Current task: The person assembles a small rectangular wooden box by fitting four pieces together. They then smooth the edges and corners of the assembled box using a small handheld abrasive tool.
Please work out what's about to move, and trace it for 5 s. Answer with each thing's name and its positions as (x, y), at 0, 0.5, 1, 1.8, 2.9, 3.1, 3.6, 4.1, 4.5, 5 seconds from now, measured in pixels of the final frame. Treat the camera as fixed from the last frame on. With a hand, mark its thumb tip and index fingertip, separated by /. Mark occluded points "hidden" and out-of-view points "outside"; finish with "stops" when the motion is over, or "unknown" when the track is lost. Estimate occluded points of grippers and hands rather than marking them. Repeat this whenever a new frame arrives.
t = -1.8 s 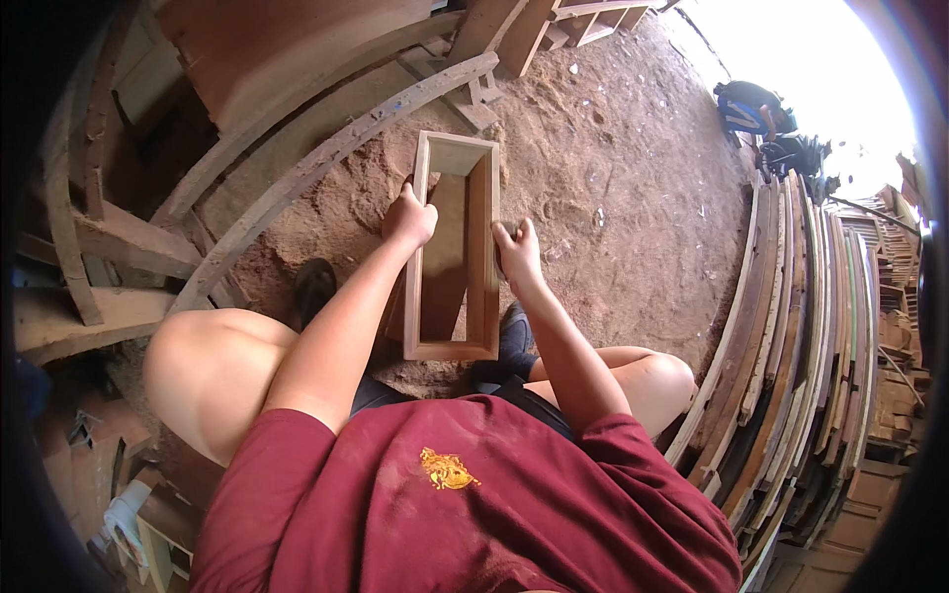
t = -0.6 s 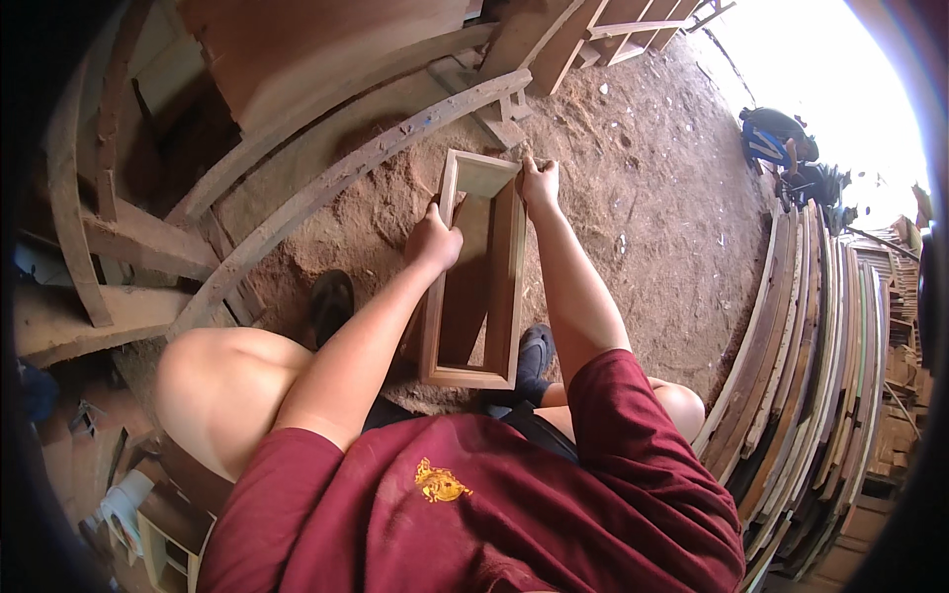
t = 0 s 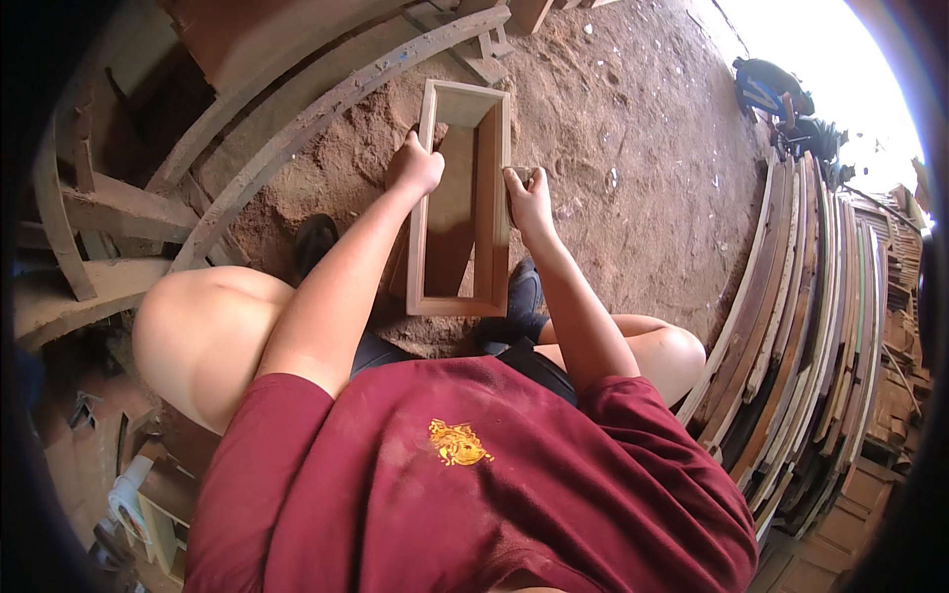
open rectangular wooden box: (460, 197) (459, 196) (454, 193) (447, 194) (418, 169) (430, 171) (436, 184) (451, 187) (450, 187) (469, 185)
small folded piece of sandpaper: (522, 176) (512, 297) (508, 293) (503, 294) (554, 241) (545, 237) (540, 240) (544, 236) (528, 238) (454, 285)
left hand: (427, 157)/(409, 136) (429, 156)/(414, 136) (427, 153)/(410, 130) (420, 153)/(403, 128) (383, 142)/(393, 145) (400, 133)/(412, 138) (430, 147)/(407, 145) (470, 205)/(441, 125) (480, 186)/(451, 119) (471, 210)/(505, 150)
right hand: (504, 170)/(515, 177) (499, 295)/(515, 289) (494, 295)/(508, 287) (490, 292)/(502, 285) (558, 229)/(553, 233) (553, 226)/(545, 229) (535, 232)/(543, 235) (545, 241)/(540, 233) (522, 243)/(520, 233) (472, 293)/(453, 279)

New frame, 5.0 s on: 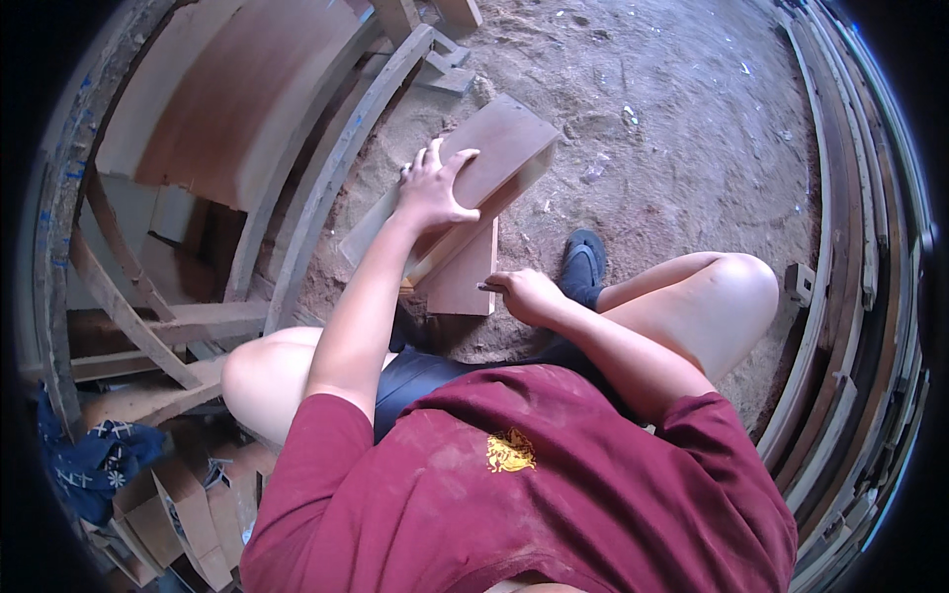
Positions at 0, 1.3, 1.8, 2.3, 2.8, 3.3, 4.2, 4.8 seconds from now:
small folded piece of sandpaper: (489, 288) (516, 175) (493, 196) (469, 218) (454, 228) (450, 248) (442, 283) (485, 219)
left hand: (471, 216)/(471, 149) (491, 201)/(473, 139) (498, 194)/(471, 133) (482, 194)/(459, 133) (469, 193)/(453, 133) (468, 186)/(452, 129) stops
right hand: (508, 289)/(489, 282) (470, 222)/(485, 197) (482, 234)/(478, 207) (460, 261)/(466, 243) (452, 271)/(449, 242) (467, 277)/(468, 234) (461, 298)/(445, 274) (487, 265)/(473, 207)

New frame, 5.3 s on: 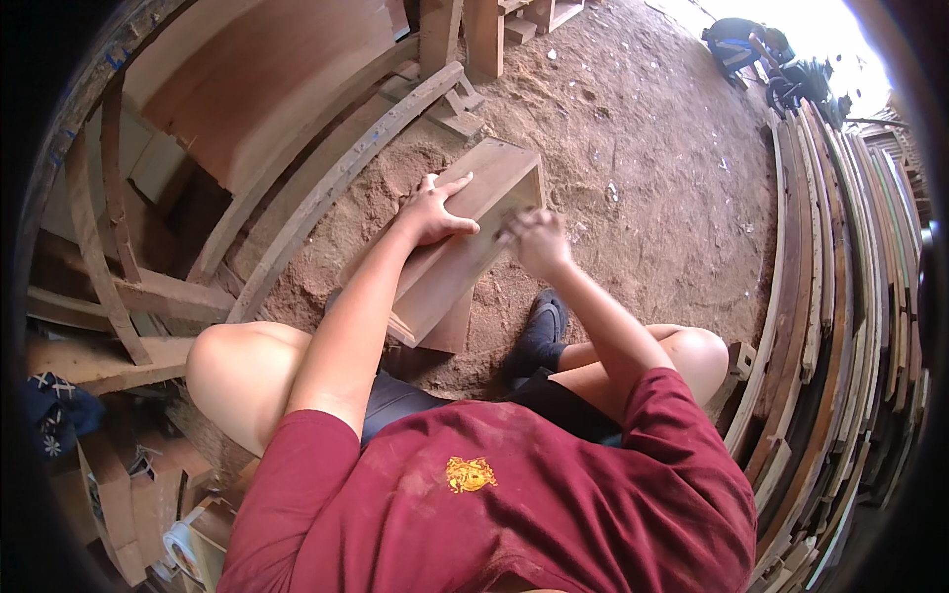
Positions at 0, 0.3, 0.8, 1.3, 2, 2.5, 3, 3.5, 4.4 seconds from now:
small folded piece of sandpaper: (512, 227) (510, 236) (493, 240) (518, 222) (505, 222) (484, 220) (494, 207) (448, 257) hidden
right hand: (499, 252)/(503, 228) (513, 249)/(506, 235) (496, 253)/(496, 246) (511, 242)/(507, 233) (501, 245)/(509, 242) (481, 238)/(483, 234) (465, 238)/(491, 228) (438, 289)/(448, 260) (429, 292)/(430, 267)

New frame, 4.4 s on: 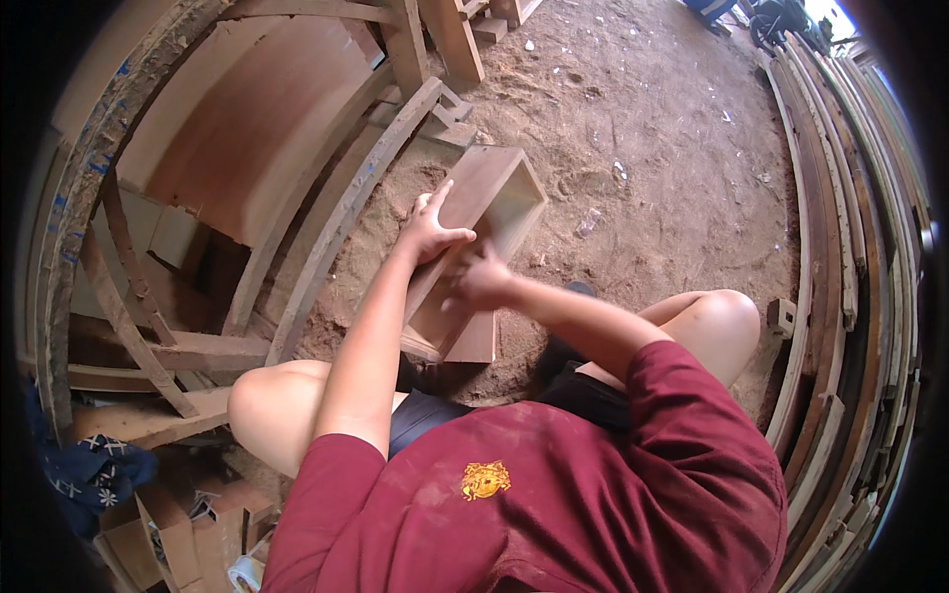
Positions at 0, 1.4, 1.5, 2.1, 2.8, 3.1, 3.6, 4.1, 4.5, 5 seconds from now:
small folded piece of sandpaper: hidden hidden hidden hidden hidden hidden (485, 236) (501, 221) (514, 209) (504, 213)
right hand: (452, 305)/(451, 280) (461, 363)/(409, 324) (462, 363)/(413, 331) (467, 336)/(427, 284) (490, 339)/(449, 277) (484, 349)/(443, 296) (510, 292)/(475, 234) (484, 349)/(447, 295) (529, 275)/(506, 222) (513, 284)/(495, 234)

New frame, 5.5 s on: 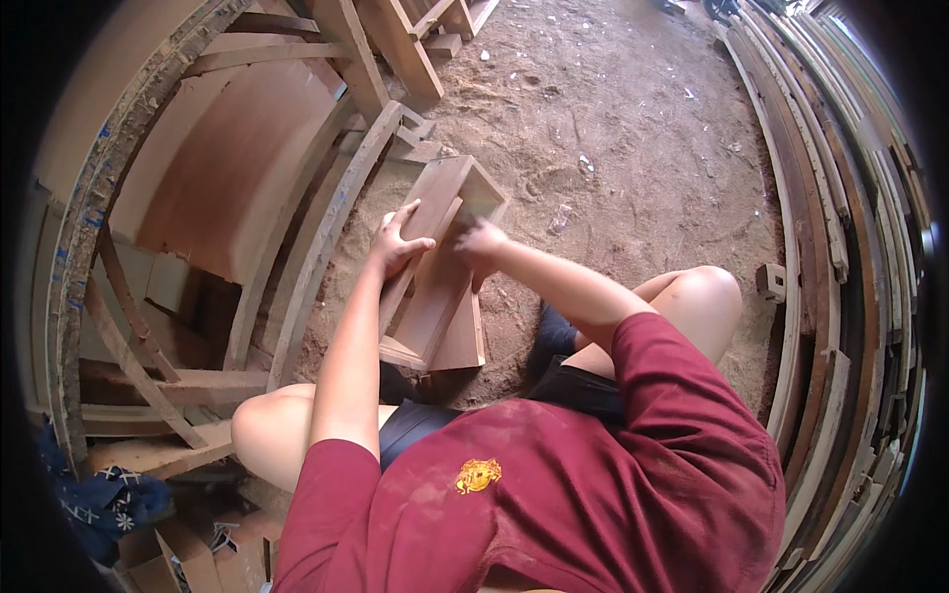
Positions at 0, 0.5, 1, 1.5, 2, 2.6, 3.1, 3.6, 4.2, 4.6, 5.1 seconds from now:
small folded piece of sandpaper: (467, 227) hidden hidden hidden hidden (455, 259) (526, 255) (529, 248) (550, 246) (526, 294) (477, 294)
left hand: (431, 247)/(414, 203) (436, 248)/(418, 200) (438, 246)/(421, 199) (434, 248)/(415, 202) (452, 243)/(433, 190) (420, 242)/(405, 205) (388, 246)/(386, 214) (417, 243)/(404, 228) (435, 259)/(428, 250) (432, 224)/(428, 246) (433, 224)/(420, 245)
right hand: (478, 307)/(448, 266) (481, 305)/(444, 262) (486, 305)/(447, 261) (487, 294)/(446, 267) (447, 270)/(442, 256) (469, 282)/(453, 281) (537, 263)/(516, 258) (541, 256)/(519, 251) (559, 256)/(540, 254) (526, 302)/(522, 296) (482, 299)/(467, 294)

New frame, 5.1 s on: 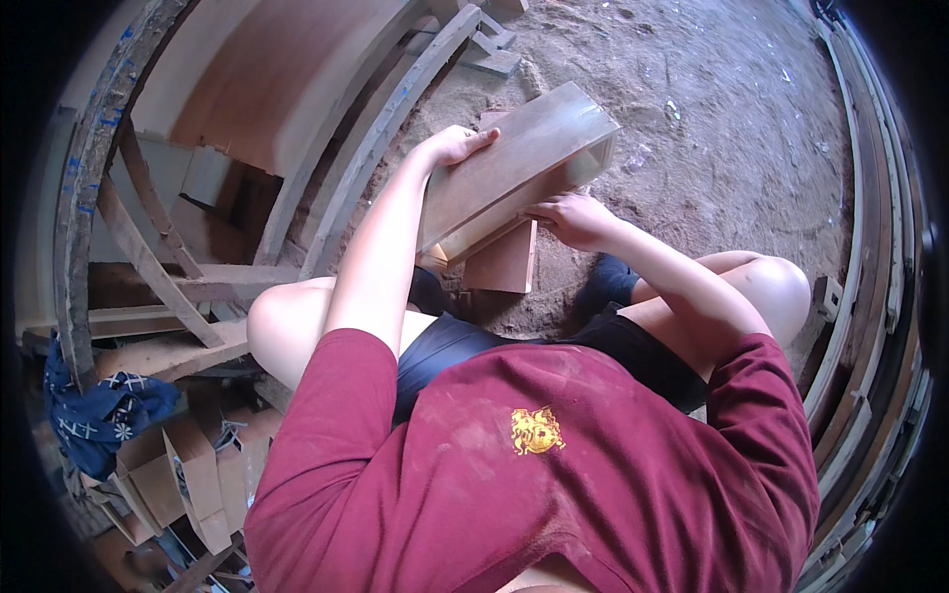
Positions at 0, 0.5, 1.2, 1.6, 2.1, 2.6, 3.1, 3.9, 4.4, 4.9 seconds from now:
small folded piece of sandpaper: (538, 216) (550, 160) (455, 229) (451, 232) (453, 228) (454, 224) hidden hidden hidden (548, 151)
left hand: (502, 134)/(483, 154) (488, 114)/(469, 137) (485, 111)/(470, 138) (480, 113)/(464, 141) (484, 111)/(467, 138) (482, 110)/(466, 137) (485, 110)/(472, 138) stops
right hand: (543, 223)/(527, 214) (545, 191)/(538, 160) (477, 289)/(447, 225) (482, 287)/(442, 232) (492, 273)/(455, 222) (493, 277)/(443, 228) (502, 269)/(459, 219) (498, 266)/(454, 224) (492, 270)/(450, 218) (518, 175)/(531, 155)

